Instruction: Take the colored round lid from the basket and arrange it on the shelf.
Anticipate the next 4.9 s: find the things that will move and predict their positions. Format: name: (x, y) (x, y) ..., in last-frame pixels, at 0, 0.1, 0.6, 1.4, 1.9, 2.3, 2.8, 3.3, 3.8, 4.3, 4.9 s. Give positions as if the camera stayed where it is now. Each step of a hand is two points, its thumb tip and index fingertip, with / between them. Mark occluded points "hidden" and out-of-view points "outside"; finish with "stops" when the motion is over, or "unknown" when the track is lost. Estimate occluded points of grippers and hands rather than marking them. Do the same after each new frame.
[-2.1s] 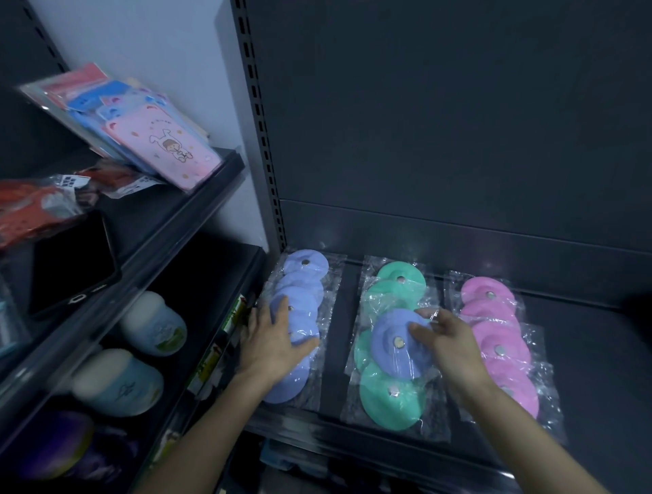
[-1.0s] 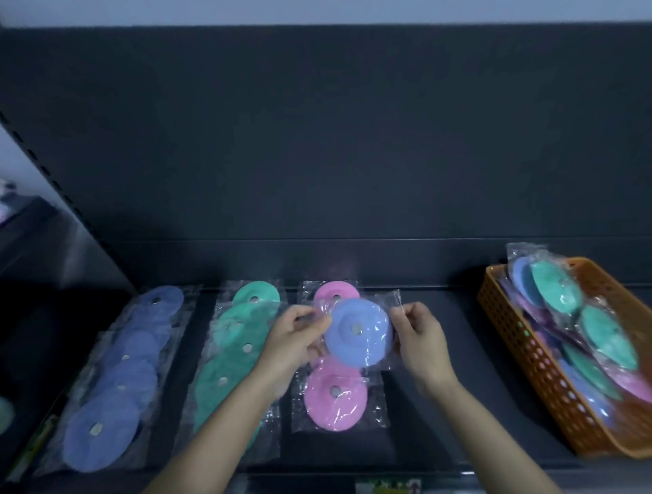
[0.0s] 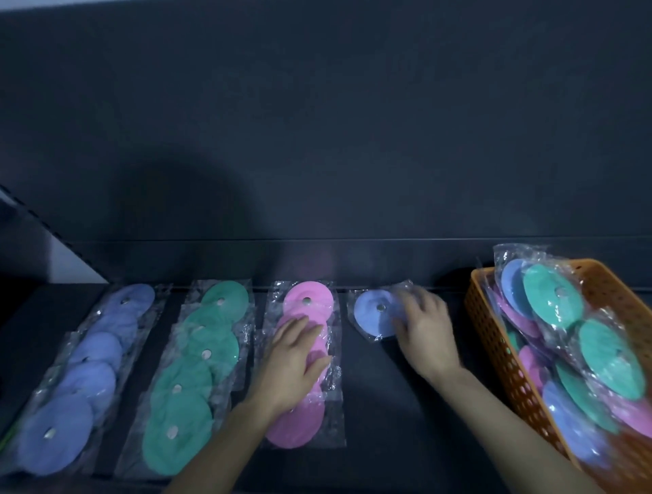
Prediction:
green round lid in clear wrapper: (553, 295) (553, 295) (553, 295) (553, 295) (553, 295) (553, 295) (553, 295) outside outside (485, 295) (473, 307)
green round lid in clear wrapper: (611, 358) (611, 358) (611, 358) (611, 358) (611, 358) (623, 358) outside outside outside outside (538, 352)
left hand: (326, 354)/(319, 322) (319, 352)/(309, 320) (316, 369)/(308, 342) (425, 391)/(424, 344) (529, 385)/(512, 327) (601, 398)/(578, 333) outside outside/(634, 310) outside (471, 285)/(481, 290) (456, 294)/(454, 281)
right hand: (399, 321)/(396, 297) (386, 340)/(378, 324) (379, 342)/(374, 308) (553, 401)/(546, 376) (635, 399)/(642, 367) (646, 372)/(644, 334) outside outside outside outside (557, 354)/(570, 345)

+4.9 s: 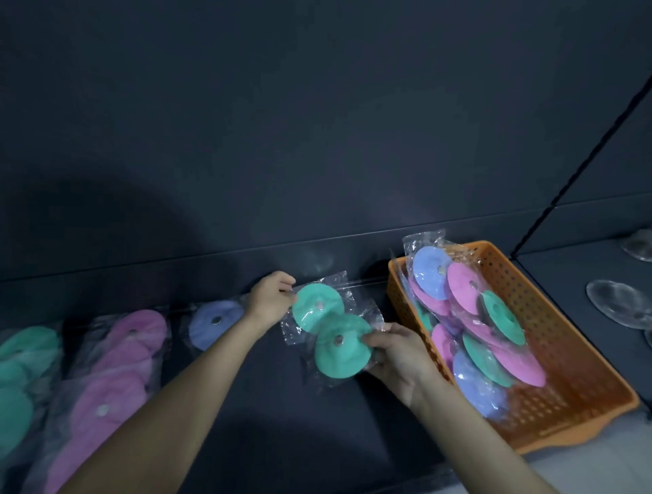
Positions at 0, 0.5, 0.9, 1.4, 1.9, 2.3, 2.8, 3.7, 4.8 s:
green round lid in clear wrapper: (341, 345) (325, 347) stops
green round lid in clear wrapper: (503, 318) (503, 318) (503, 318) (503, 318) (497, 316) (492, 314) (484, 311) (416, 301) (333, 368)
pink round lid in clear wrapper: (467, 287) (467, 287) (467, 287) (467, 287) (465, 287) (490, 265) (449, 288) (331, 309) (236, 374)
left hand: (292, 298)/(293, 285) (310, 341)/(303, 301) (315, 335)/(305, 300) (369, 306)/(360, 275) (433, 316)/(412, 266) (436, 307)/(416, 260) (441, 290)/(449, 278) (312, 308)/(316, 308) (225, 388)/(224, 391)
right hand: (359, 343)/(368, 332) (333, 361)/(335, 325) (323, 356)/(329, 323) (444, 303)/(444, 278) (453, 310)/(470, 277) (516, 282)/(502, 281) (465, 317)/(475, 270) (440, 283)/(443, 285) (363, 396)/(368, 340)

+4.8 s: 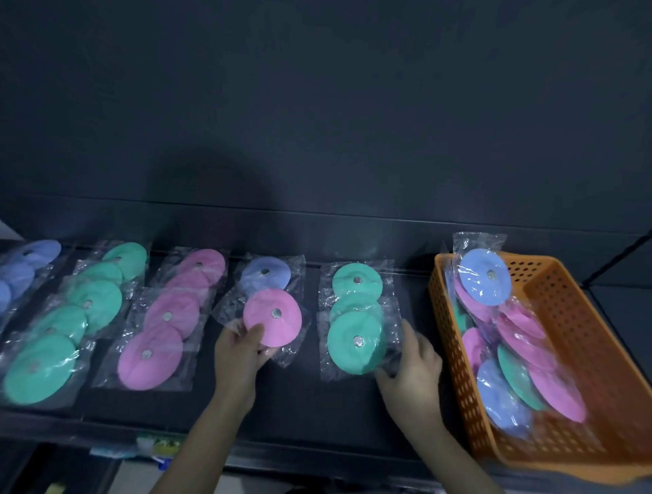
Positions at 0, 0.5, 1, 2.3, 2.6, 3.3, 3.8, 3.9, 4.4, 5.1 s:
green round lid in clear wrapper: (358, 341) (355, 350) (352, 354) stops
pink round lid in clear wrapper: (272, 317) (268, 317) (192, 343) (152, 368) (153, 370) (148, 358) (140, 376) stops
left hand: (261, 327)/(259, 328) (255, 327)/(252, 331) (185, 359)/(185, 347) (175, 360)/(122, 337) (174, 362)/(119, 343) (182, 357)/(149, 317) (252, 337)/(235, 295) (273, 333)/(261, 292) (358, 320)/(348, 285) (388, 294)/(377, 275)
right hand: (379, 373)/(396, 324) (387, 381)/(381, 348) (300, 353)/(298, 325) (193, 371)/(185, 335) (205, 361)/(178, 338) (202, 354)/(182, 341) (321, 355)/(324, 327) (338, 350)/(353, 321) (368, 339)/(383, 316) (405, 325)/(417, 287)

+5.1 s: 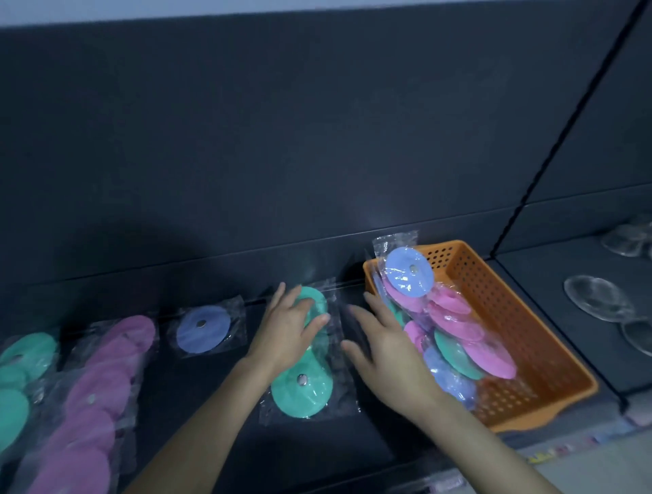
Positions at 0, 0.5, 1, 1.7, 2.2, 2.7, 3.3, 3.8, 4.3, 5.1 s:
pair of wrapped pink round lids: (452, 312) (452, 312) (455, 296) (498, 272) (498, 286) (516, 294) (505, 306) (556, 304) (597, 289) (476, 306)
pink round lid in clear wrapper: (404, 297) (404, 297) (404, 297) (431, 287) (443, 330) (446, 355) (443, 353) (483, 330) (526, 290) (402, 308)
blue round lid in clear wrapper: (409, 271) (409, 271) (417, 263) (472, 274) (526, 283) stops
orange plastic basket: (473, 334) (473, 334) (473, 334) (473, 334) (473, 334) (473, 334) (473, 334) (507, 336) (554, 323) (558, 320)
left hand: (326, 312)/(314, 296) (417, 304)/(416, 300) (408, 292)/(411, 288) (420, 254)/(412, 261) (463, 344)/(445, 285) (454, 336)/(456, 329) (461, 366)/(453, 324) (514, 334)/(486, 289) (539, 283)/(524, 280) (399, 285)/(400, 295)
right hand: (344, 339)/(348, 300) (438, 349)/(445, 285) (452, 302)/(449, 292) (510, 280)/(503, 280) (511, 295)/(506, 300) (531, 304)/(531, 314) (521, 309)/(517, 316) (576, 305)/(573, 316) (619, 293)/(611, 297) (494, 307)/(491, 301)

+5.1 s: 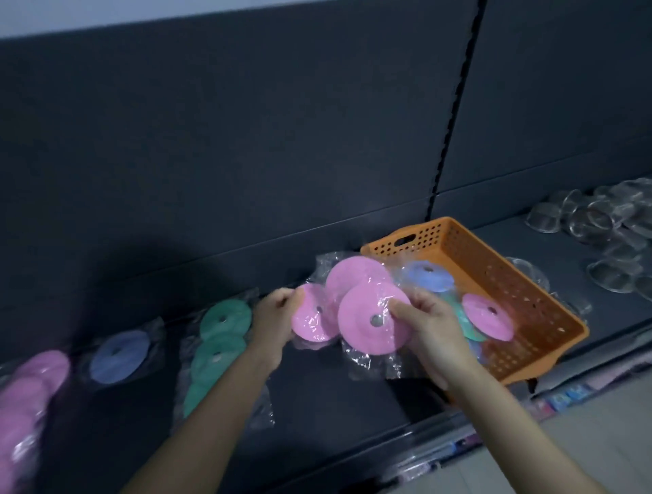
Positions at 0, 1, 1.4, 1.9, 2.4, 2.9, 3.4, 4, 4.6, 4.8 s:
pair of wrapped pink round lids: (368, 306) (340, 360) (342, 361) (343, 358) (326, 348) (316, 334) (308, 326) (307, 325) (313, 325) (315, 324)
pink round lid in clear wrapper: (315, 312) (317, 322) (313, 321) (315, 320) (308, 306) (297, 298) stops
left hand: (303, 290)/(307, 300) (301, 349)/(294, 333) (295, 338)/(294, 335) (312, 354)/(297, 332) (296, 332)/(288, 315) (288, 318)/(281, 320) (243, 346)/(236, 311) (253, 339)/(234, 309) (285, 325)/(276, 292) (283, 326)/(276, 290)
right hand: (384, 305)/(380, 298) (364, 348)/(374, 335) (376, 361)/(378, 362) (374, 382)/(382, 352) (344, 371)/(346, 339) (331, 353)/(339, 334) (299, 354)/(316, 320) (296, 361)/(312, 325) (307, 358)/(320, 319) (307, 369)/(323, 336)

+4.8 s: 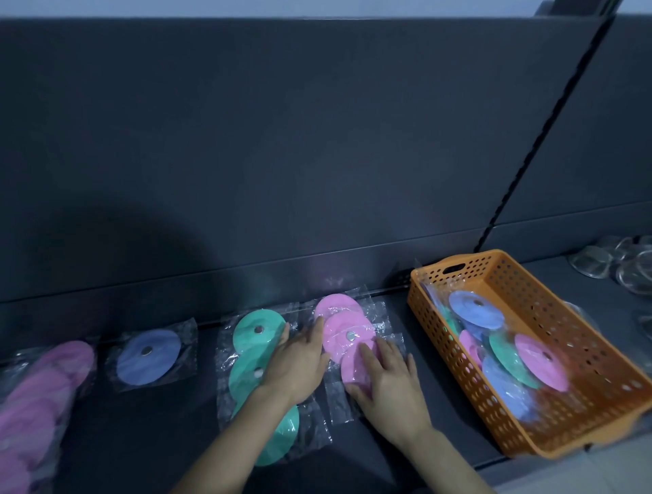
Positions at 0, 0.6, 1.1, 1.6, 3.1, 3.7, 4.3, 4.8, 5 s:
blue round lid in clear wrapper: (476, 310) (476, 310) (476, 310) (476, 310) (485, 312) (499, 313) (480, 319) (459, 267) (470, 270)
blue round lid in clear wrapper: (508, 388) (508, 388) (508, 388) (508, 388) (508, 388) (508, 388) (501, 382) (565, 325) (585, 306)
left hand: (327, 346)/(321, 307) (266, 382)/(239, 343) (254, 356)/(247, 326) (246, 360)/(241, 327) (480, 338)/(486, 297) (489, 300)/(478, 307) (487, 340)/(470, 277) (469, 272)/(466, 268) (476, 276)/(479, 271)
right hand: (348, 395)/(363, 360) (292, 450)/(300, 390) (268, 475)/(276, 408) (266, 451)/(279, 395) (512, 410)/(486, 347) (515, 373)/(497, 336) (507, 413)/(493, 337) (597, 319)/(586, 326) (616, 308)/(607, 313)

